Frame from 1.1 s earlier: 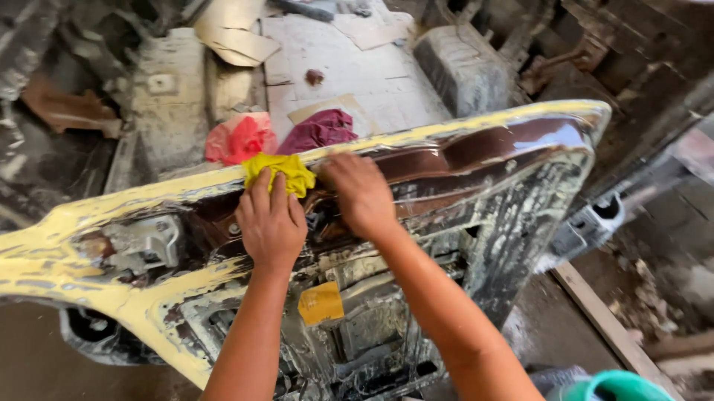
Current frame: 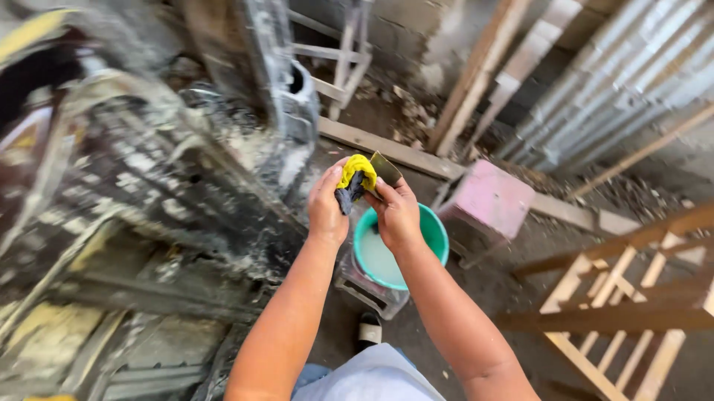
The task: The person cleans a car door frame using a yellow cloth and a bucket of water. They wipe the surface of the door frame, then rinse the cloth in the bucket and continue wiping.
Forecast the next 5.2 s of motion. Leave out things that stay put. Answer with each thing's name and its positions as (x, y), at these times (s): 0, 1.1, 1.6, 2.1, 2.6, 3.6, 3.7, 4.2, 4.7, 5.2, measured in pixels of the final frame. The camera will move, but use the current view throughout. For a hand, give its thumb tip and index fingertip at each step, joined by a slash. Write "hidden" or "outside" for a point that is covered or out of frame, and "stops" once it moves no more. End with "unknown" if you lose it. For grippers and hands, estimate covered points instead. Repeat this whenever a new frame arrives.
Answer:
yellow cloth: (356, 178) (425, 259) (423, 271) (439, 266) (440, 266) (421, 281) (427, 281) (438, 277) (451, 272) (434, 265)
dark gray sandpaper piece: (386, 169) hidden hidden (468, 266) (450, 258) (422, 250) (421, 253) (419, 262) (417, 262) (419, 250)
left hand: (336, 171)/(349, 161) (418, 271)/(415, 261) (415, 263)/(412, 270) (418, 260)/(415, 258) (436, 253)/(442, 255) (421, 249)/(416, 251) (419, 252)/(415, 253) (418, 257)/(412, 257) (416, 257)/(412, 259) (418, 247)/(416, 252)
right hand: (380, 179)/(378, 165) (431, 258)/(431, 252) (432, 266)/(434, 263) (460, 268)/(470, 262) (445, 263)/(449, 252) (429, 303)/(428, 302) (435, 295)/(429, 292) (428, 281)/(426, 273) (468, 280)/(460, 270) (441, 257)/(443, 257)

